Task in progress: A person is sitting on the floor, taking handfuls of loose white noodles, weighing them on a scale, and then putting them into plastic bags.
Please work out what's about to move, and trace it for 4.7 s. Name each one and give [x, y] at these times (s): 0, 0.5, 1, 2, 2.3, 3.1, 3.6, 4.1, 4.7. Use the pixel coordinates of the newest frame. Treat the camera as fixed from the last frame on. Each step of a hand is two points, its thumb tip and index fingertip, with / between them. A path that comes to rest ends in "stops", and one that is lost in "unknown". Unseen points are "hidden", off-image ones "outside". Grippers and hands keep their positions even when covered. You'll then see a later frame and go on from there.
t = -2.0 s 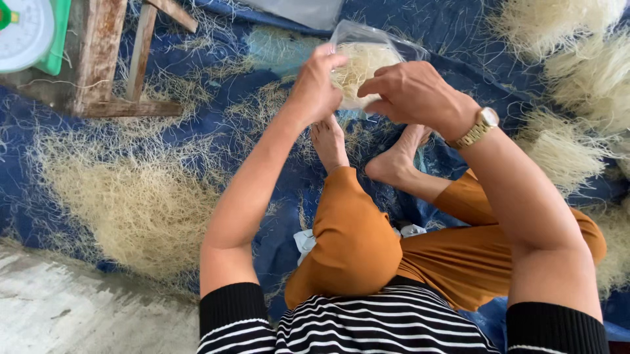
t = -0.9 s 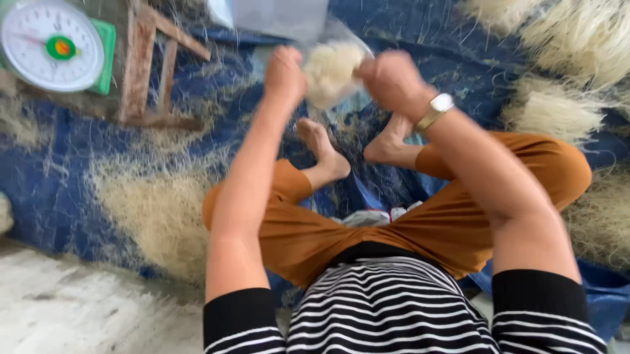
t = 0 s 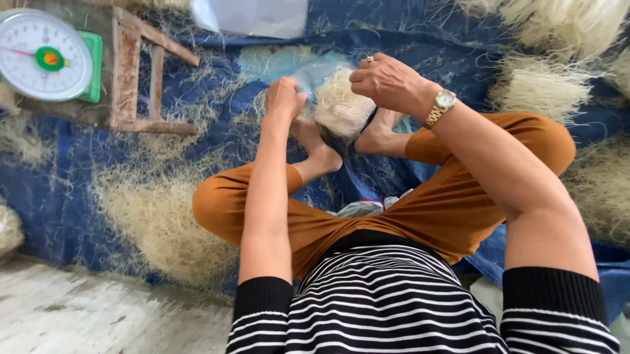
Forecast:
clear plastic bag filled with noodles: [341, 102] [344, 88] [329, 73] [324, 93] [322, 109] [335, 111] [333, 94] [331, 89] [336, 96]
left hand: [304, 95]/[300, 98] [289, 76]/[288, 87] [271, 61]/[261, 78] [268, 82]/[271, 92] [258, 121]/[272, 114] [300, 100]/[301, 110] [324, 116]/[310, 91] [329, 92]/[323, 73] [300, 81]/[320, 94]
right hand: [363, 86]/[367, 95] [387, 85]/[382, 88] [380, 44]/[374, 58] [383, 78]/[373, 84] [415, 84]/[404, 103] [367, 112]/[374, 59] [357, 68]/[347, 68] [335, 76]/[330, 85] [364, 65]/[357, 75]

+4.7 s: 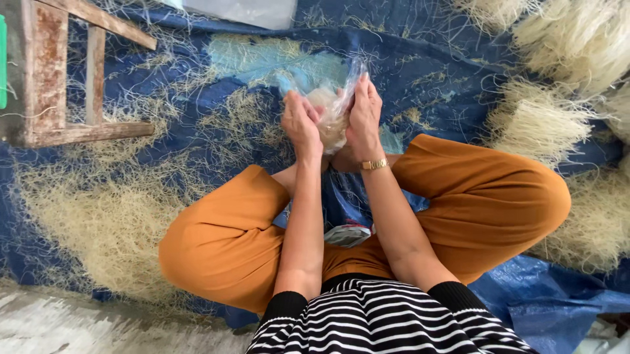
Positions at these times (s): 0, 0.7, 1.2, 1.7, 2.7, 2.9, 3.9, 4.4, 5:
clear plastic bag filled with noodles: [330, 113] [333, 116] [336, 121] [337, 123] [327, 124] [325, 122] [334, 118] [345, 130] [335, 119]
left hand: [290, 95]/[312, 112] [282, 100]/[304, 103] [304, 98]/[317, 108] [316, 96]/[326, 108] [291, 96]/[310, 114] [296, 100]/[310, 115] [342, 66]/[339, 48] [329, 76]/[332, 97] [330, 72]/[333, 95]
right hand: [363, 79]/[354, 88] [364, 60]/[352, 79] [367, 55]/[355, 85] [379, 60]/[359, 78] [338, 97]/[332, 96] [338, 105]/[340, 95] [349, 45]/[342, 58] [353, 80]/[351, 97] [335, 75]/[336, 81]

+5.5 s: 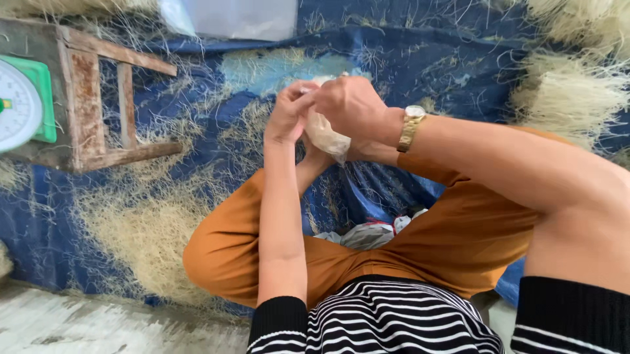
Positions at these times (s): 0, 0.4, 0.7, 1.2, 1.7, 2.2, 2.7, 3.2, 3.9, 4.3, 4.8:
clear plastic bag filled with noodles: [326, 130] [322, 124] [325, 123] [329, 126] [329, 121] [324, 113] [291, 74] [327, 47] [333, 83] [330, 76] [334, 85]
left hand: [322, 93]/[318, 89] [316, 94]/[297, 89] [318, 90]/[312, 86] [312, 77]/[310, 87] [316, 84]/[310, 87] [339, 120]/[329, 132] [255, 44]/[258, 59] [315, 50]/[313, 69] [339, 45]/[328, 18] [333, 53]/[335, 50] [331, 57]/[331, 65]
right hand: [324, 109]/[333, 111] [333, 96]/[313, 72] [322, 85]/[313, 81] [316, 90]/[323, 97] [307, 81]/[307, 85] [331, 74]/[345, 87] [297, 52]/[300, 72] [336, 38]/[335, 53] [335, 57]/[341, 63] [348, 39]/[334, 33] [344, 54]/[339, 59]

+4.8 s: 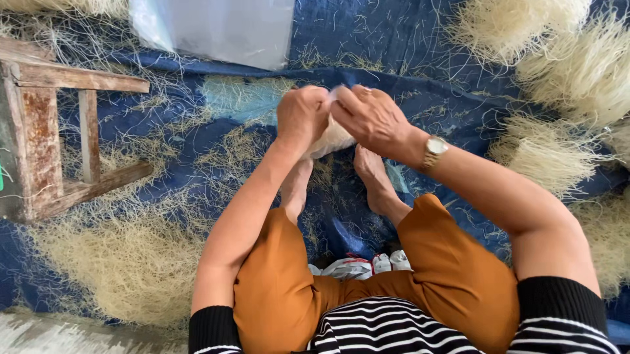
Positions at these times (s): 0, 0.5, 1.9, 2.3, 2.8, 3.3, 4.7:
clear plastic bag filled with noodles: [330, 134] [345, 127] [332, 119] [333, 126] [327, 120] [317, 103] outside
left hand: [327, 102]/[327, 110] [336, 111]/[337, 117] [348, 133]/[339, 130] [331, 129]/[332, 134] [315, 121]/[306, 130] [315, 123]/[318, 123] [276, 99]/[275, 92]
right hand: [343, 107]/[337, 110] [336, 97]/[336, 98] [346, 118]/[345, 126] [344, 131]/[339, 125] [357, 129]/[353, 126] [341, 120]/[334, 114] outside

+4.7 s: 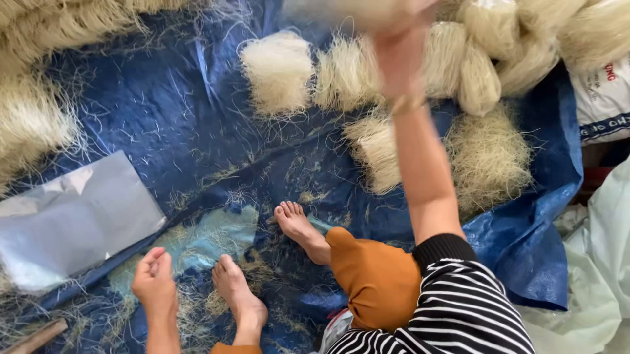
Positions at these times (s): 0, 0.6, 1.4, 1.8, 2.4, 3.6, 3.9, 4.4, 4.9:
empty clear plastic bag: [74, 221] [74, 221] [84, 227] [82, 229] [179, 222] [173, 271] [167, 275] [175, 267] [172, 266]
left hand: [167, 254]/[162, 249] [131, 218]/[104, 221] [137, 203]/[119, 204] [114, 211]/[120, 213] [206, 214]/[192, 215] [162, 250]/[162, 254] [231, 231]/[214, 229] [218, 236]/[217, 235] [205, 245]/[210, 247]
right hand: [397, 53]/[376, 37] [275, 134]/[267, 134] [294, 147]/[289, 146] [282, 155]/[277, 155] [204, 210]/[204, 210] [217, 219]/[215, 223] [207, 237]/[209, 230] [213, 229]/[216, 228] [222, 226]/[228, 226]

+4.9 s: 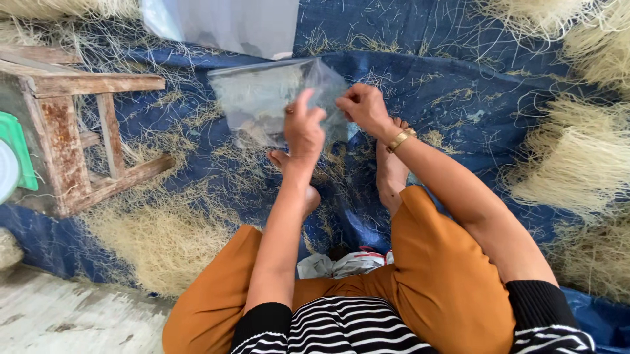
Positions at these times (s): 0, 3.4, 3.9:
empty clear plastic bag: [278, 104] [282, 124] [282, 124]
bundle of white noodles: [539, 12] outside outside
left hand: [314, 107]/[318, 113] outside outside
right hand: [337, 101]/[343, 105] outside outside

